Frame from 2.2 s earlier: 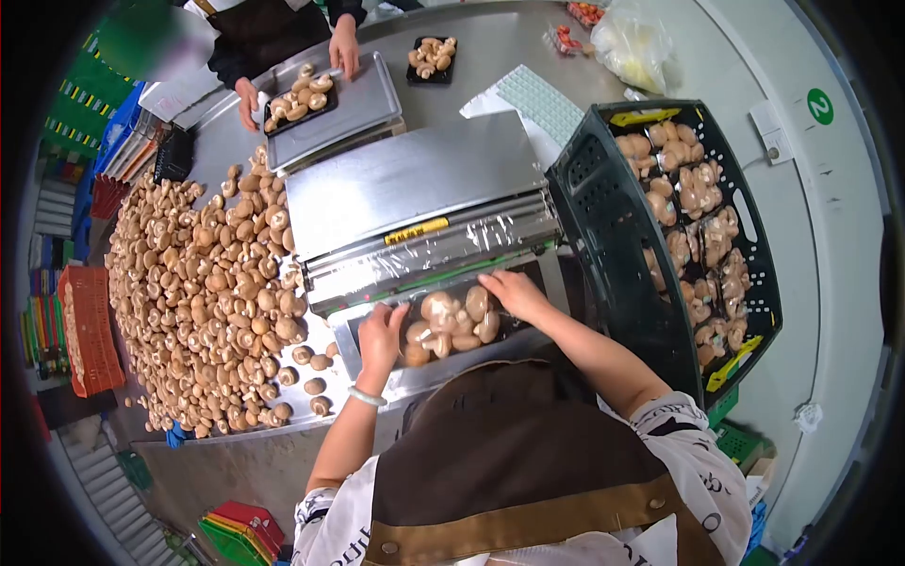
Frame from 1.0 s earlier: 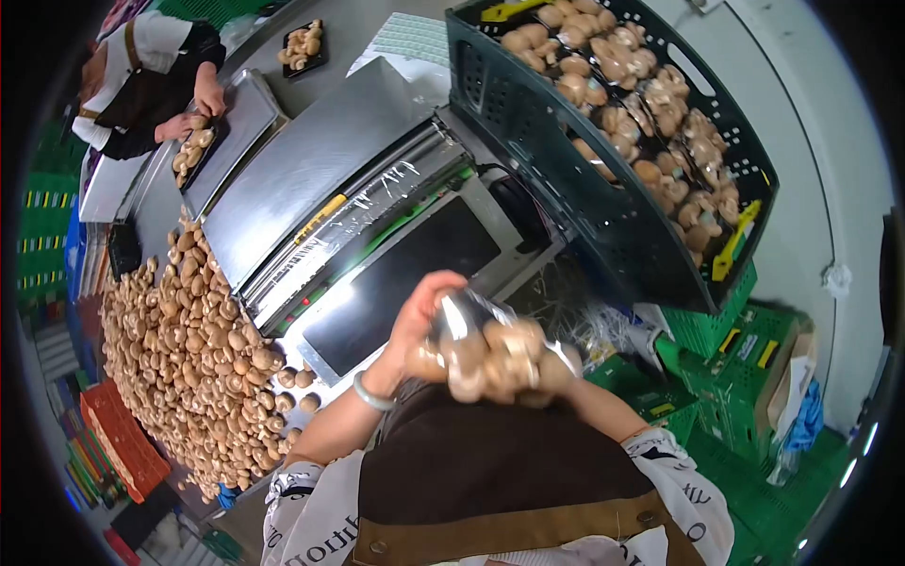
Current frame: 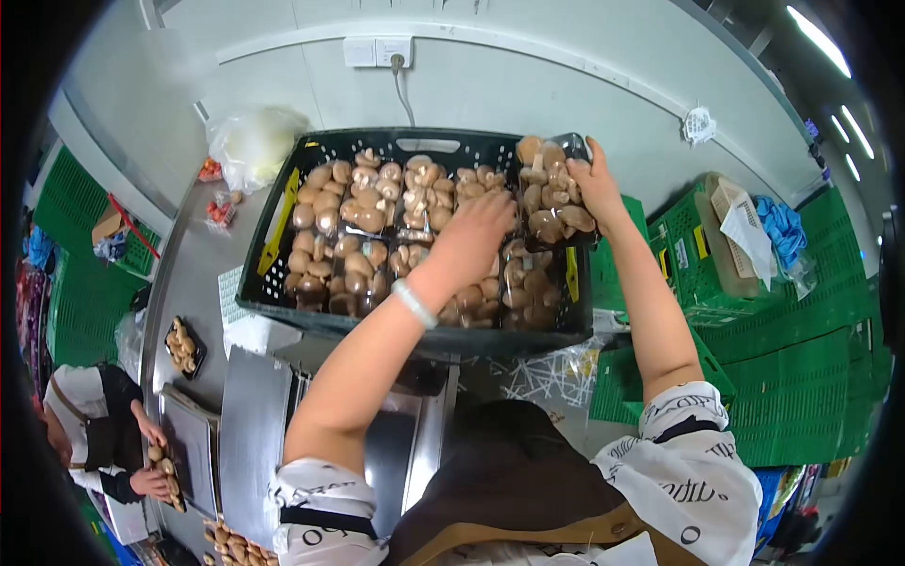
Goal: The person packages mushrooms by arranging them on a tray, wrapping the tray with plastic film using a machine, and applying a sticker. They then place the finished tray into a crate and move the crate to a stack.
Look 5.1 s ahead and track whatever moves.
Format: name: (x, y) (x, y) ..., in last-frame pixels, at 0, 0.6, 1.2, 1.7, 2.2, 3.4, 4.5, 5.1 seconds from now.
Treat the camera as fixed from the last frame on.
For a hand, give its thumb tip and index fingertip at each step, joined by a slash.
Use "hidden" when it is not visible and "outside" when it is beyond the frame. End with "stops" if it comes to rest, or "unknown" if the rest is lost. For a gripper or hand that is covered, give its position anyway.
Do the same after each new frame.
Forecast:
black tray of mushrooms: (553, 188) (516, 200) (535, 197) stops
black tray of mushrooms: (165, 477) (165, 477) (233, 491) (249, 477) (254, 479) (282, 492) (365, 504) (405, 466)
left hand: (486, 237)/(508, 204) (475, 230)/(491, 209) (216, 492)/(209, 487) (236, 488)/(226, 484) (274, 550)/(278, 556) (250, 508)/(261, 508) (342, 538)/(339, 541) (361, 484)/(345, 466)
right hand: (571, 161)/(586, 142) (510, 189)/(517, 156) (287, 379)/(265, 365) (229, 468)/(216, 448) (288, 430)/(282, 411) (253, 464)/(263, 453) (357, 460)/(356, 447) (427, 422)/(420, 417)

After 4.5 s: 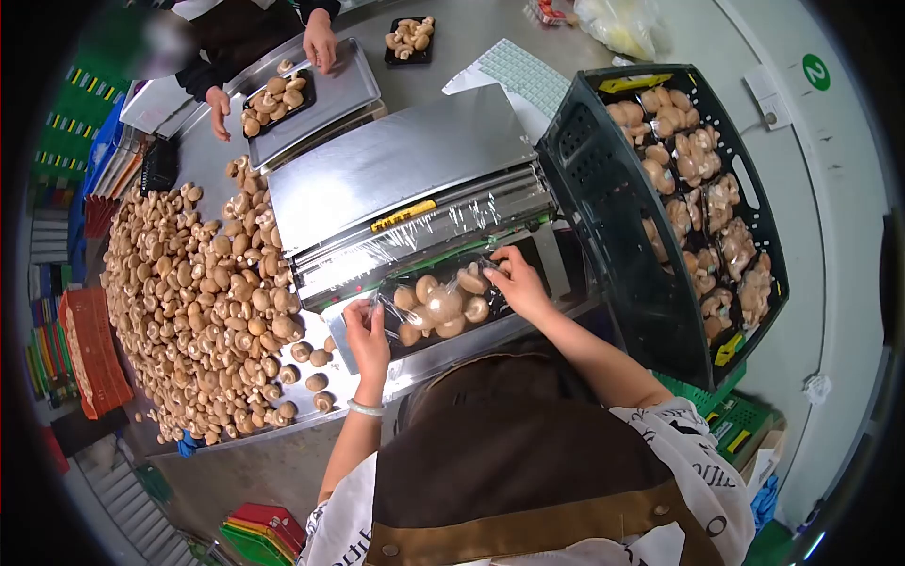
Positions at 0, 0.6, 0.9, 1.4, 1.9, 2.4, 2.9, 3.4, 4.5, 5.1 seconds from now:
black tray of mushrooms: (443, 304) (506, 316) (556, 411) (574, 369) (635, 115) stops
black tray of mushrooms: (277, 103) (277, 103) (277, 103) (277, 103) (277, 103) (326, 164) (384, 175) (376, 174) (373, 170) (383, 176)
single brown mushroom: hidden hidden hidden hidden hidden hidden (402, 95) (402, 95) (372, 118) (379, 149)
left hand: (375, 305)/(367, 304) (459, 287)/(472, 261) (535, 367)/(543, 333) (569, 355)/(578, 344) (524, 248)/(524, 245) (306, 153)/(294, 141) (372, 167)/(371, 151) (296, 189)/(302, 179) (369, 197)/(328, 153) (377, 198)/(341, 157)
right hand: (490, 270)/(498, 260) (550, 309)/(550, 300) (552, 378)/(538, 388) (605, 376)/(596, 321) (656, 119)/(646, 119) (646, 125)/(654, 101) (397, 173)/(400, 132) (469, 92)/(474, 77) (374, 119)/(345, 99) (377, 156)/(365, 148)

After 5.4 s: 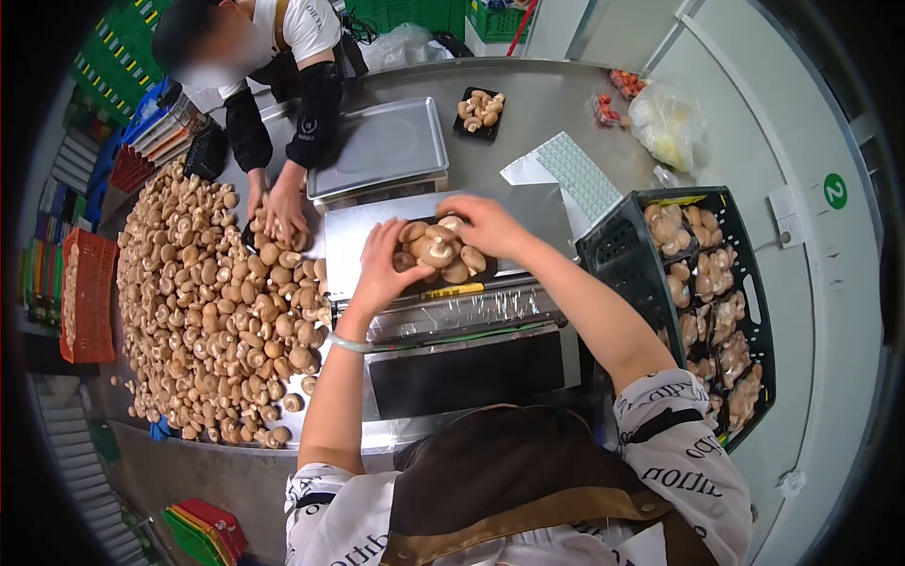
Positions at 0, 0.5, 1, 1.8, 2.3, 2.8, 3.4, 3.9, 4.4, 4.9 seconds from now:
black tray of mushrooms: (441, 250) (444, 249) (444, 249) (444, 249) (456, 291) (478, 354) (473, 381) (504, 401) (541, 497) (585, 435)
single brown mushroom: (451, 225) (457, 223) (457, 223) (457, 223) (467, 264) (494, 320) hidden hidden hidden hidden
clear plastic wrapping film: (452, 313) (452, 313) (451, 312) (444, 230) (452, 306) (472, 338) (464, 313) stops
left hand: (425, 272)/(399, 224) (369, 285)/(355, 272) (366, 296)/(356, 286) (348, 185)/(361, 189) (409, 257)/(408, 265) (406, 320)/(407, 336) (416, 377)/(409, 375) (445, 368)/(451, 360) (553, 462)/(560, 441) (573, 443)/(578, 432)
right hand: (462, 228)/(448, 214) (523, 268)/(534, 257) (537, 267)/(543, 254) (537, 171)/(526, 177) (480, 257)/(491, 258) (522, 298)/(521, 313) (523, 355)/(529, 352) (572, 397)/(575, 397) (546, 483)/(529, 483) (637, 437)/(631, 398)

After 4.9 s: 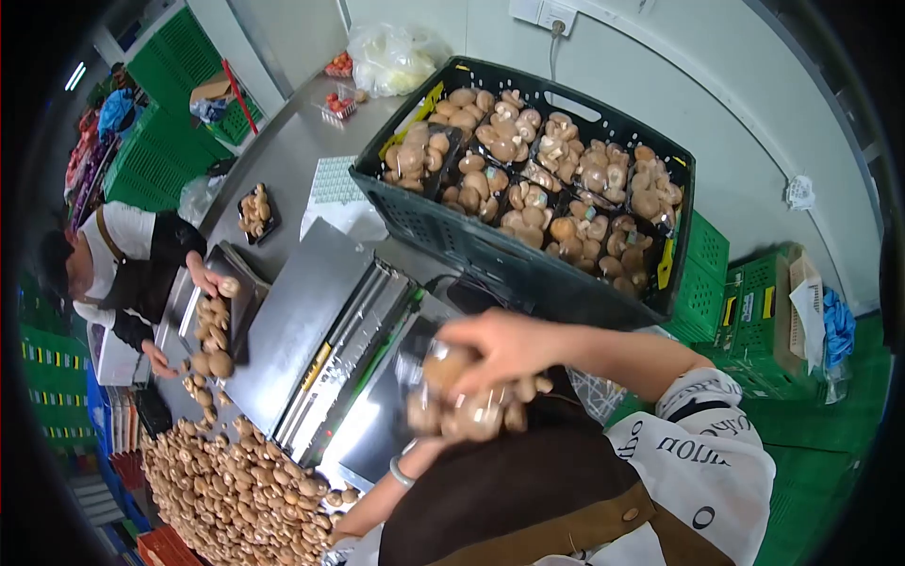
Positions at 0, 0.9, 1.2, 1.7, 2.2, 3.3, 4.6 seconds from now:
black tray of mushrooms: (474, 393) (473, 176) stops
black tray of mushrooms: (215, 333) (265, 358) (275, 345) (287, 339) (292, 338) (246, 355) (300, 411)
clear plastic wrapping film: (351, 361) (351, 361) (351, 361) (351, 361) (351, 361) (293, 384) (313, 394)
left hand: (480, 403)/(480, 389) (254, 380)/(251, 379) (255, 371)/(233, 368) (236, 362)/(220, 350) (257, 345)/(245, 338) (219, 446)/(228, 452) (256, 434)/(281, 446)
right hand: (467, 382)/(447, 345) (486, 199)/(481, 156) (398, 204)/(381, 175) (268, 286)/(263, 275) (266, 332)/(262, 319) (317, 299)/(330, 305) (290, 345)/(310, 347)

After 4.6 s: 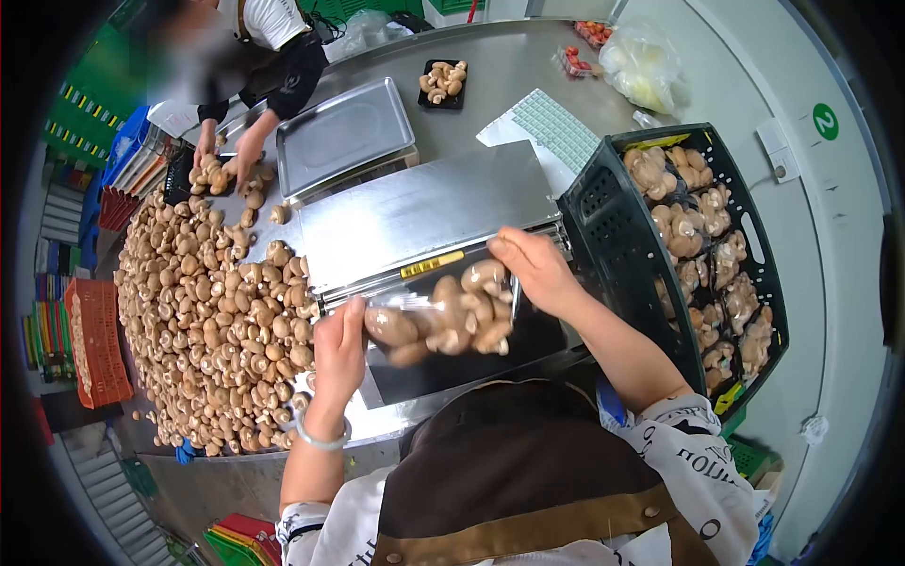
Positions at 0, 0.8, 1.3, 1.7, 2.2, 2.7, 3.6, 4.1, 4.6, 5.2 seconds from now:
black tray of mushrooms: (444, 314) (464, 356) (497, 372) (539, 437) (595, 464) (728, 308) (695, 280) stops
black tray of mushrooms: (213, 174) (213, 174) (213, 174) (213, 174) (213, 174) (213, 174) (213, 174) (360, 219) (393, 222) (403, 230)
left hand: (355, 299)/(369, 327) (400, 351)/(395, 351) (438, 341)/(443, 331) (520, 379)/(525, 364) (595, 447)/(602, 424) (700, 267)/(725, 253) (694, 238)/(711, 221) (339, 215)/(332, 203) (402, 221)/(394, 204) (351, 241)/(344, 231)
right hand: (490, 246)/(498, 259) (513, 325)/(521, 318) (577, 357)/(581, 353) (542, 418)/(525, 414) (638, 457)/(639, 412) (749, 311)/(737, 304) (677, 297)/(694, 258) (533, 257)/(533, 231) (414, 213)/(410, 194) (479, 226)/(489, 199)

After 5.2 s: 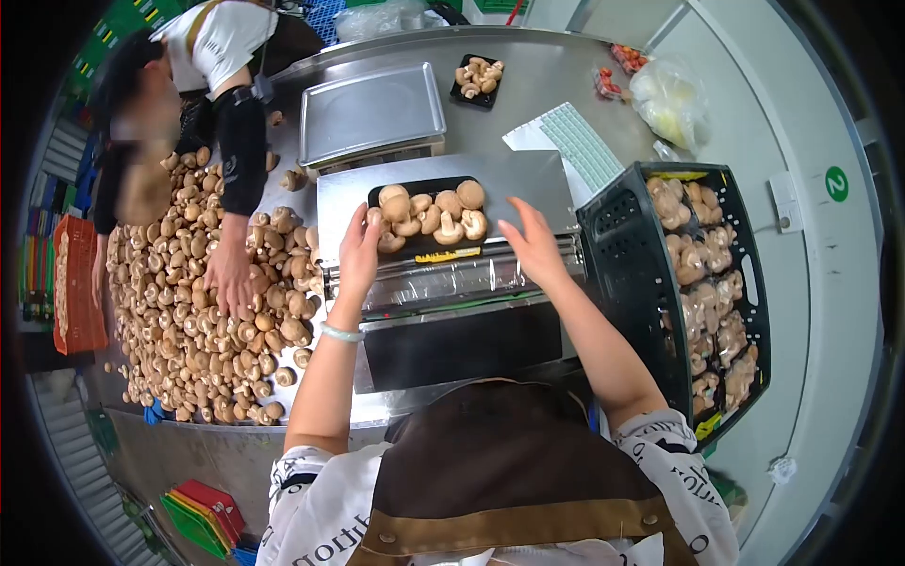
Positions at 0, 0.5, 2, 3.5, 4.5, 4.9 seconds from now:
black tray of mushrooms: (427, 216) (444, 214) (460, 269) (509, 368) (650, 434) (710, 372)
clear plastic wrapping film: (450, 282) (448, 281) (452, 281) (472, 278) (472, 278) hidden
left hand: (371, 219)/(363, 207) (347, 281)/(339, 285) (387, 233)/(383, 261) (467, 333)/(491, 313) (623, 419)/(639, 403) (696, 335)/(721, 330)
right hand: (504, 225)/(516, 200) (541, 265)/(556, 254) (494, 228)/(506, 239) (552, 364)/(558, 358) (684, 439)/(691, 404) (739, 378)/(735, 374)

